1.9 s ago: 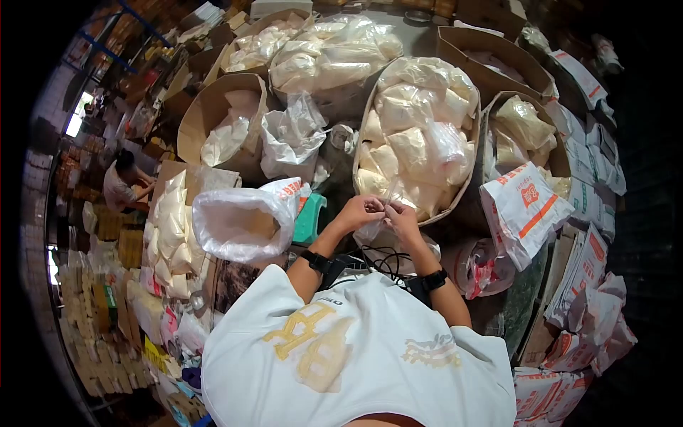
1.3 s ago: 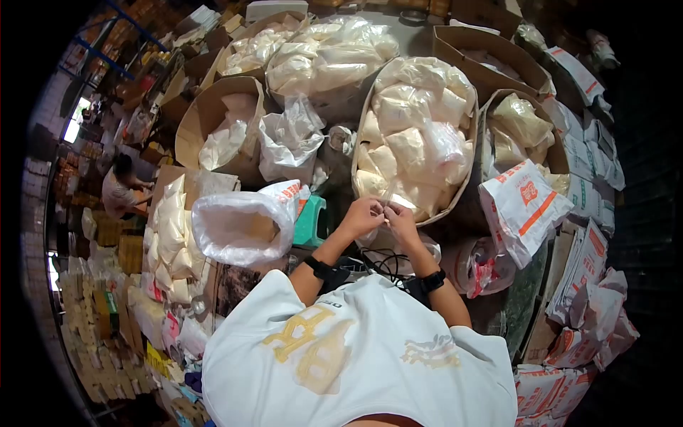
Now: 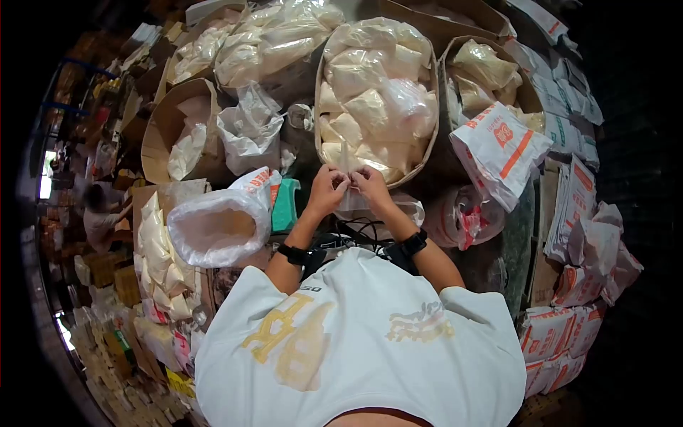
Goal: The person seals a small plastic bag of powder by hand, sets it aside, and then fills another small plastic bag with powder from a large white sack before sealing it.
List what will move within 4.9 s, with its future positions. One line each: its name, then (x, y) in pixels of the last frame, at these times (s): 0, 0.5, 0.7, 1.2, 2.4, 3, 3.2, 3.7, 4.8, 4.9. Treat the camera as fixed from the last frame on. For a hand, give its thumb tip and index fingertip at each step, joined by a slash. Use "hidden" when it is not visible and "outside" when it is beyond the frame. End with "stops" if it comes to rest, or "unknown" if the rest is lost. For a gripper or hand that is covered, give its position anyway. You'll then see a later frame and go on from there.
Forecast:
left hand: (347, 183)/(344, 181) (345, 182)/(343, 180) (345, 182)/(343, 179) (345, 174)/(343, 170) (339, 171)/(341, 171) (335, 169)/(338, 170) (334, 169)/(336, 169) (340, 176)/(340, 175) (345, 181)/(339, 183) (346, 183)/(341, 184)
right hand: (352, 172)/(350, 175) (350, 172)/(349, 175) (350, 171)/(348, 175) (350, 171)/(347, 175) (346, 179)/(349, 179) (340, 178)/(348, 171) (339, 179)/(346, 173) (344, 174)/(348, 175) (351, 181)/(354, 180) (352, 182)/(354, 183)

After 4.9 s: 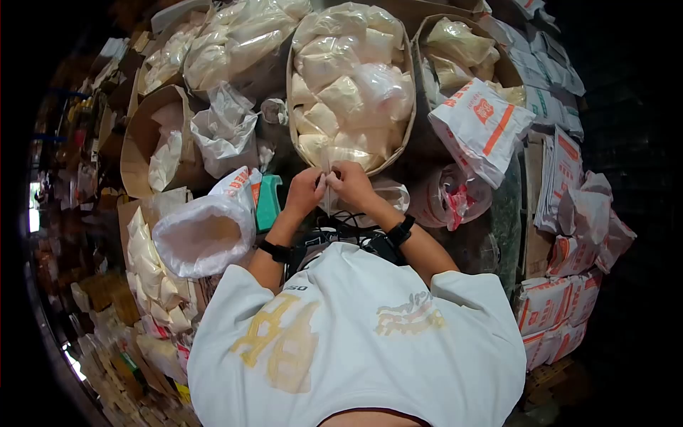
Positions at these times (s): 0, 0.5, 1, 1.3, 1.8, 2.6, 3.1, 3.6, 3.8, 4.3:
clear zip bag with red seal line: (327, 184) (328, 182) (326, 185) (321, 182) (308, 183) (290, 176) (291, 173) (291, 175) (288, 178) (278, 167)
small bag of cream powder: (314, 147) (314, 147) (314, 147) (314, 147) (314, 147) (309, 145) (335, 147) (332, 157) (325, 156) (327, 155)
left hand: (325, 176)/(320, 179) (317, 174)/(309, 180) (308, 176)/(302, 179) (323, 181)/(309, 181) (288, 184)/(283, 180) (271, 196)/(269, 196) (270, 191)/(267, 191) (272, 195)/(270, 193) (270, 198)/(268, 196) (260, 184)/(257, 176)
right hand: (330, 175)/(333, 175) (334, 175)/(344, 175) (349, 179)/(353, 171) (333, 180)/(335, 171) (324, 179)/(323, 176) (314, 144)/(321, 140) (356, 144)/(357, 141) (330, 154)/(342, 147) (314, 158)/(331, 143) (325, 150)/(322, 144)

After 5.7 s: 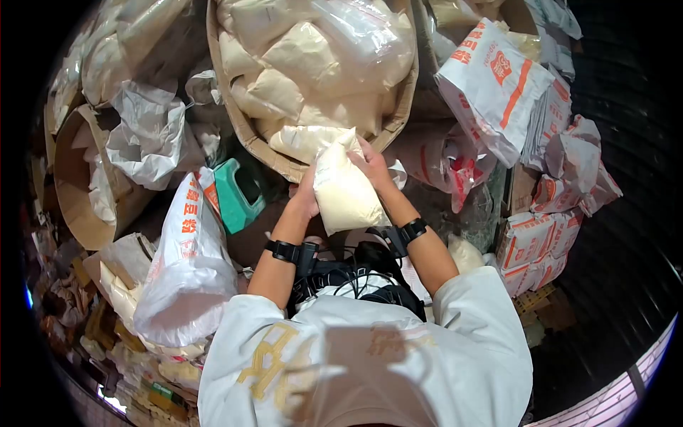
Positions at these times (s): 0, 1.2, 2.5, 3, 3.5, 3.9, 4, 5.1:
clear zip bag with red seal line: hidden (308, 143) (302, 169) (313, 151) (321, 155) stops
small bag of cream powder: (345, 189) (321, 183) (325, 187) (330, 177) (343, 183) (335, 183) (332, 184) (334, 189)
left hand: (323, 153)/(346, 156) (310, 156)/(314, 144) (287, 166)/(290, 168) (287, 170)/(304, 158) (311, 167)/(310, 156) (313, 165)/(308, 164) (308, 165)/(304, 166) (305, 165)/(316, 163)
right hand: (348, 153)/(348, 139) (342, 134)/(338, 138) (325, 157)/(320, 165) (335, 151)/(321, 157) (344, 153)/(330, 155) (333, 160)/(325, 153) (332, 162)/(323, 158) (339, 165)/(329, 160)

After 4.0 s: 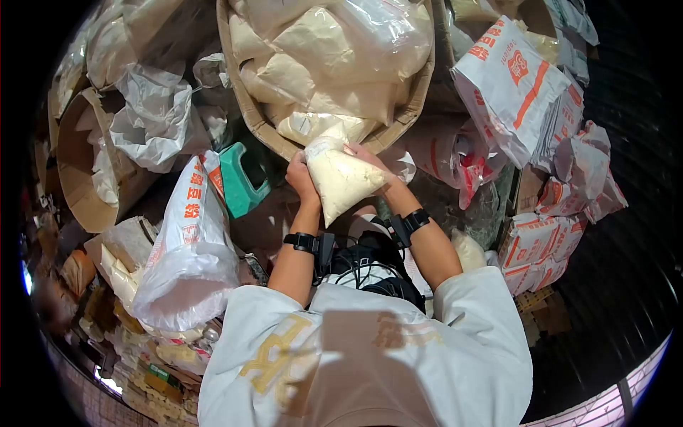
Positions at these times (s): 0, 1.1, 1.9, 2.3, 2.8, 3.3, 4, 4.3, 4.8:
small bag of cream powder: (340, 174) (341, 179) (339, 170) (330, 174) (330, 164) (329, 151) (322, 154) (325, 144) (319, 147)
left hand: (316, 154)/(312, 154) (314, 153)/(324, 151) (307, 155)/(317, 149) (310, 159)/(319, 152) (313, 153)/(315, 147) (312, 149)/(321, 150) (306, 151)/(302, 151) (309, 132)/(306, 142) (302, 139)/(300, 139)
right hand: (341, 152)/(333, 147) (349, 156)/(339, 149) (349, 152)/(335, 153) (336, 161)/(329, 154) (345, 151)/(338, 146) (337, 149)/(341, 145) (333, 148)/(334, 151) (346, 134)/(350, 137) (327, 138)/(336, 138)

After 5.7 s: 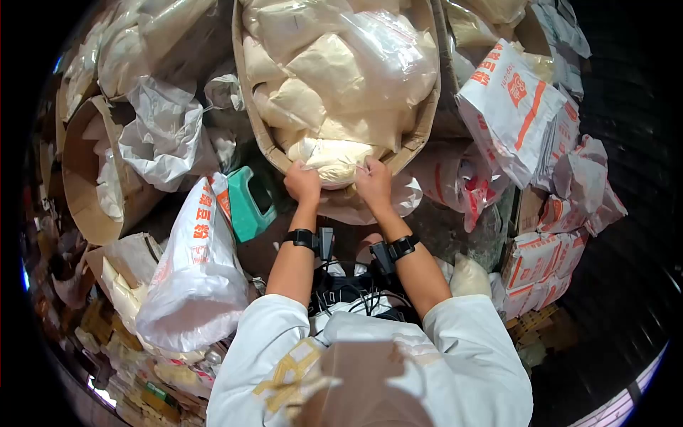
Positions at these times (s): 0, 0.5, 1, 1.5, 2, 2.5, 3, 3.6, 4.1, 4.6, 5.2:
clear zip bag with red seal line: (335, 172) (328, 172) (333, 169) (330, 163) (328, 155) (332, 156) (330, 155) (333, 155) (328, 154) stops
small bag of cream powder: (335, 174) (328, 174) (334, 171) (330, 166) (329, 160) (333, 160) (330, 160) (334, 161) (330, 159) stops
left hand: (307, 169)/(305, 172) (299, 177)/(302, 163) (320, 176)/(319, 169) (310, 163)/(303, 156) (301, 151)/(298, 147) (314, 158)/(315, 143) (304, 146)/(307, 147) (314, 153)/(315, 146) (318, 147)/(317, 138) (315, 155)/(310, 150) (313, 153)/(313, 155)
right hand: (358, 166)/(368, 174) (358, 168)/(344, 165) (354, 171)/(351, 159) (349, 157)/(355, 154) (345, 143)/(353, 140) (349, 146)/(346, 143) (344, 142)/(342, 139) (354, 137)/(357, 146) (335, 146)/(340, 143) (332, 152)/(334, 149) (331, 154)/(340, 150)

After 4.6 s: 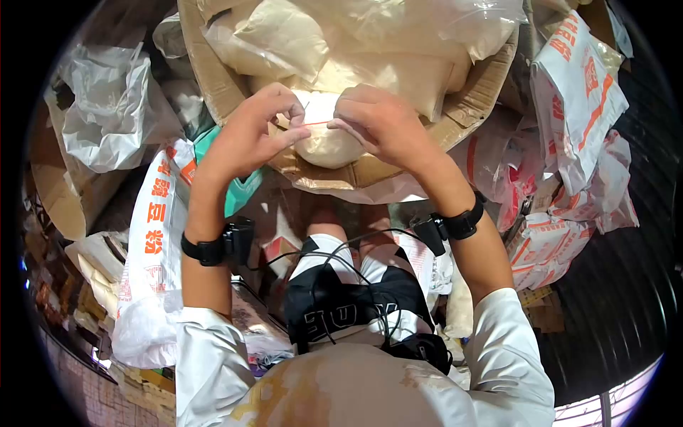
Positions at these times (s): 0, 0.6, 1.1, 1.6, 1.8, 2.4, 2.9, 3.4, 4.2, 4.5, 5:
clear zip bag with red seal line: (326, 137) (326, 136) (328, 138) (339, 128) (338, 119) (335, 119) (332, 110) (327, 109) (326, 107) (329, 107) (328, 114)
small bag of cream powder: (328, 144) (328, 143) (330, 141) (339, 136) (337, 131) (338, 128) (331, 121) (327, 122) (327, 119) (332, 120) (330, 128)
left hand: (305, 130)/(296, 119) (299, 130)/(300, 132) (284, 156)/(286, 143) (292, 128)/(286, 118) (284, 105)/(281, 104) (304, 126)/(304, 116) (284, 93)/(281, 84) (264, 90)/(268, 89) (262, 82)/(265, 83) (319, 96)/(321, 56) (361, 94)/(348, 86)
right hand: (338, 124)/(342, 117) (336, 131)/(354, 124) (362, 145)/(372, 138) (382, 124)/(395, 114) (374, 112)/(382, 106) (367, 100)/(361, 96) (374, 95)/(366, 94) (370, 99)/(372, 99) (379, 98)/(380, 96) (368, 99)/(364, 97) (370, 90)/(367, 88)

